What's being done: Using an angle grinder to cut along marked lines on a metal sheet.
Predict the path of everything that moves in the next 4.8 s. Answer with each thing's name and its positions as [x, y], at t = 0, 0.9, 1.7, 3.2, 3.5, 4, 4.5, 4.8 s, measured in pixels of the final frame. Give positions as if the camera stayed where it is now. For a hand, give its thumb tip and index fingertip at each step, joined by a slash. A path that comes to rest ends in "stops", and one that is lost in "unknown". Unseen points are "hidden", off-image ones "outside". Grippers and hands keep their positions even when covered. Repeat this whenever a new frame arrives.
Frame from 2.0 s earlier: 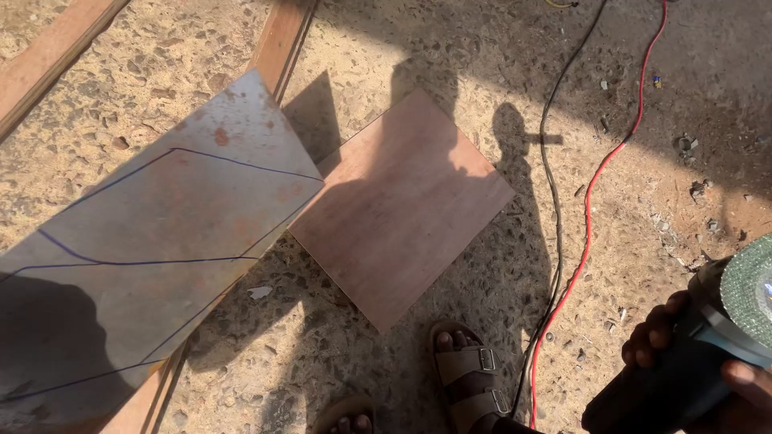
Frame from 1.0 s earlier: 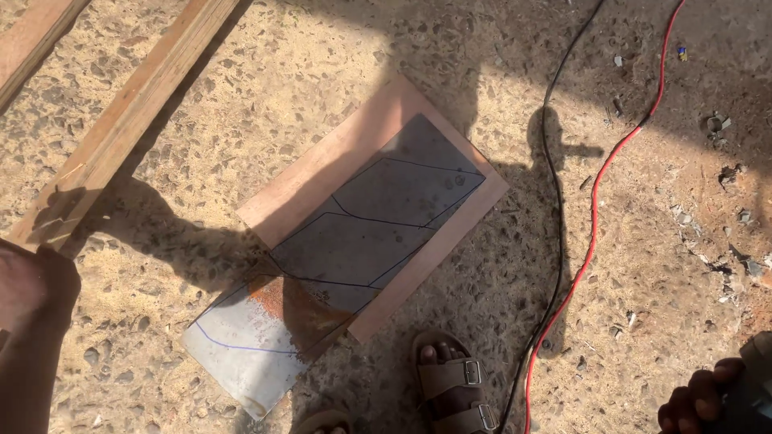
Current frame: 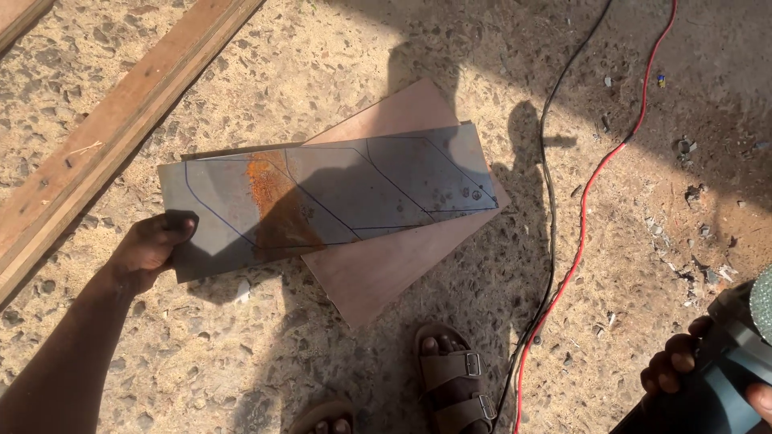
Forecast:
marked metal sheet: [328, 199] [322, 209] [322, 209] [338, 212] [340, 207] stops
angle grinder: [718, 374] [620, 211] [517, 183] [482, 264] [484, 266] [487, 265] [493, 265] [493, 262]
left hand: [191, 221]/[197, 220] [501, 296]/[508, 249] [478, 259]/[470, 230] [253, 207]/[198, 201] [253, 204]/[196, 198] [256, 203]/[199, 197] stops
right hand: [754, 355]/[695, 326] [624, 188]/[593, 187] [524, 156]/[508, 165] [468, 286]/[480, 276] [469, 286]/[481, 279] [474, 284]/[485, 276] [480, 285]/[490, 275] [481, 284]/[490, 274]

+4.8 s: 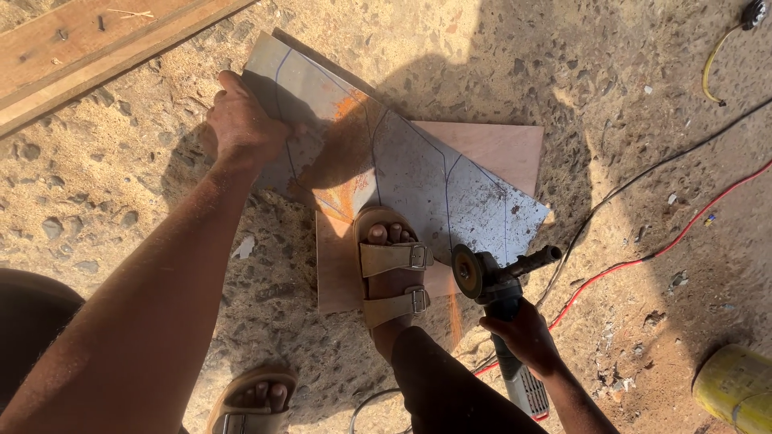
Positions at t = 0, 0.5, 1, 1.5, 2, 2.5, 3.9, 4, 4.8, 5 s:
angle grinder: [504, 309] [503, 312] [501, 312] [518, 352] [547, 345] [507, 315] [507, 304] [506, 304] [507, 295] [506, 297]
left hand: [301, 131]/[235, 88] [289, 131]/[233, 87] [298, 134]/[233, 89] [303, 129]/[229, 82] [304, 130]/[224, 82] [294, 146]/[229, 103] [303, 140]/[231, 98] [301, 143]/[232, 97] [299, 136]/[225, 91] [288, 139]/[229, 92]
right hand: [484, 323]/[494, 314] [483, 327]/[493, 319] [484, 326]/[491, 318] [505, 370]/[514, 363] [544, 361]/[532, 361] [485, 328]/[500, 320] [486, 319]/[500, 311] [485, 319]/[500, 312] [486, 308]/[501, 300] [486, 310]/[503, 302]

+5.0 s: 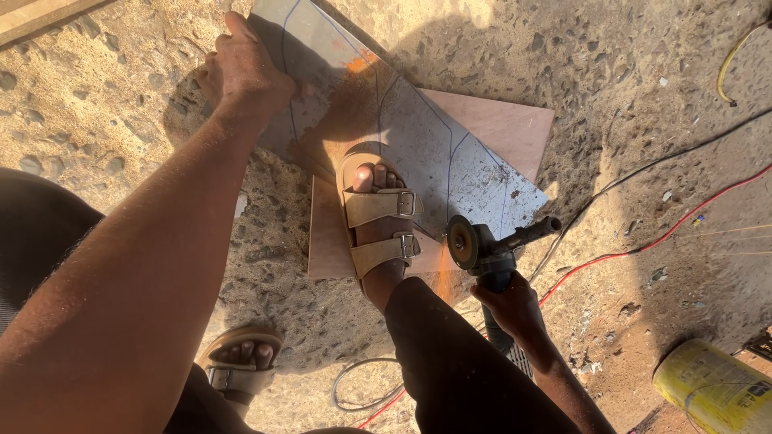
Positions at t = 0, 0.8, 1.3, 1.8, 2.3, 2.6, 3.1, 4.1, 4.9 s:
angle grinder: [495, 280] [493, 281] [498, 270] [500, 263] [500, 255] [499, 250] [500, 239] [499, 223] [500, 228]
right hand: [474, 290]/[491, 285] [473, 293]/[487, 289] [476, 281]/[495, 274] [477, 275]/[496, 269] [476, 267]/[495, 261] [477, 263]/[495, 258] [476, 253]/[491, 247] [474, 235]/[490, 231] [472, 240]/[490, 237]

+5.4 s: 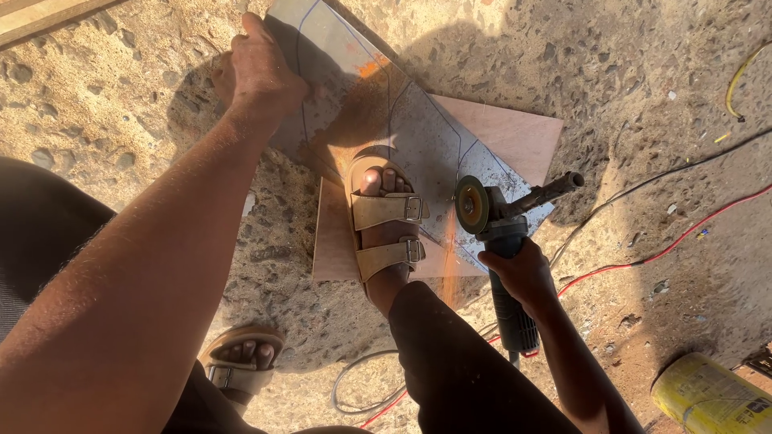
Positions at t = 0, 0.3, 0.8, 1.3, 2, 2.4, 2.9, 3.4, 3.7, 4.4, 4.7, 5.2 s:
marked metal sheet: [393, 134] [396, 133] [394, 132] [393, 132] [385, 151] [385, 164] [385, 180] [393, 180] [392, 177] [413, 184] stops
angle grinder: [505, 246] [506, 254] [504, 267] [502, 275] [474, 375] [468, 327] [495, 314] [489, 291] [484, 277] [485, 242] [492, 242] [495, 239]
left hand: [315, 91]/[257, 30] [310, 92]/[256, 32] [321, 93]/[256, 27] [318, 93]/[254, 28] [365, 97]/[326, 28] unknown
right hand: [481, 258]/[495, 255] [481, 268]/[496, 264] [480, 280]/[497, 274] [480, 287]/[497, 283] [453, 365]/[461, 348] [453, 325]/[452, 330] [481, 306]/[472, 312] [481, 280]/[471, 285] [473, 283]/[470, 277] [478, 225]/[473, 227] [480, 224]/[478, 231] [482, 221]/[481, 230]

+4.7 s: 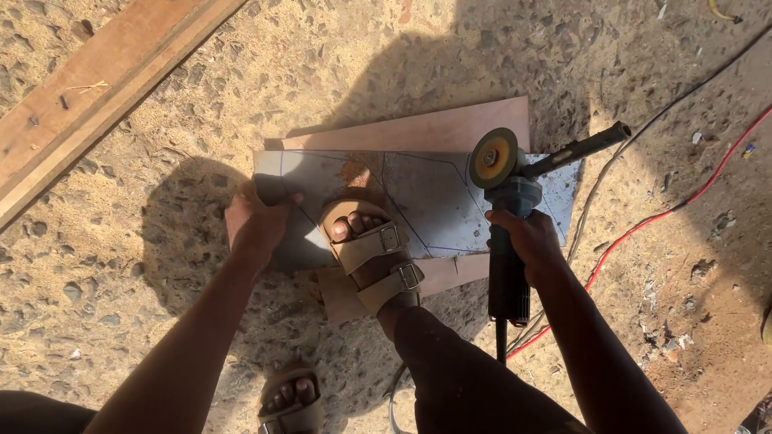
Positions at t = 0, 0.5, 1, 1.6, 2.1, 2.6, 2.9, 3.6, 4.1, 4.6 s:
angle grinder: [510, 229] [514, 225] [514, 225] [516, 227] [516, 228] [517, 230] [518, 233] [524, 236] [528, 238] [533, 238]
right hand: [491, 216]/[495, 222] [494, 212]/[498, 220] [492, 214]/[498, 220] [495, 217]/[499, 222] [494, 219]/[502, 225] [494, 221]/[502, 226] [494, 225]/[501, 229] [497, 232]/[507, 232] [501, 235]/[511, 234] [506, 238]/[517, 235]

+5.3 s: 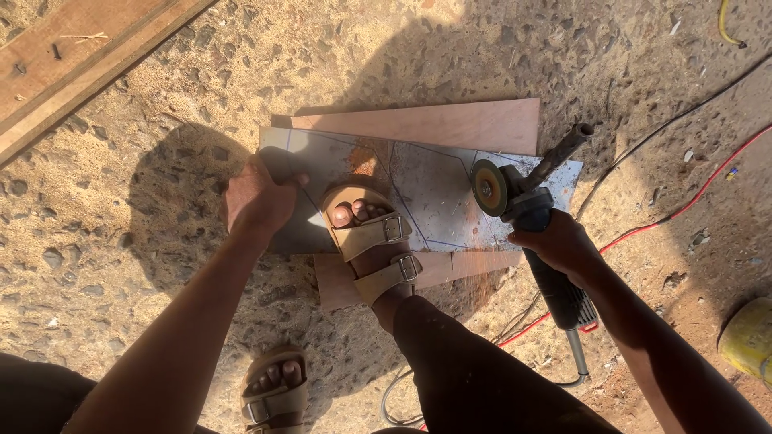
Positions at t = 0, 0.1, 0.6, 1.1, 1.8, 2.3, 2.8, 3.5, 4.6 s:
marked metal sheet: [416, 195] [416, 195] [413, 203] [394, 168] [398, 181] [407, 180] [408, 180] [411, 178] [403, 180]
angle grinder: [539, 241] [543, 244] [522, 324] [518, 305] [505, 225] [508, 212] [508, 208] [512, 206] [588, 283]
left hand: [306, 179]/[272, 172] [308, 179]/[273, 172] [304, 180]/[265, 171] [291, 117]/[241, 100] [293, 164]/[237, 148] [304, 162]/[245, 145] [305, 164]/[249, 148] stops
right hand: [512, 242]/[525, 237] [515, 244]/[528, 236] [509, 317]/[509, 323] [501, 298]/[500, 299] [492, 213]/[489, 221] [491, 199]/[490, 210] [488, 197]/[491, 210] [491, 197]/[495, 207] [586, 270]/[565, 276]

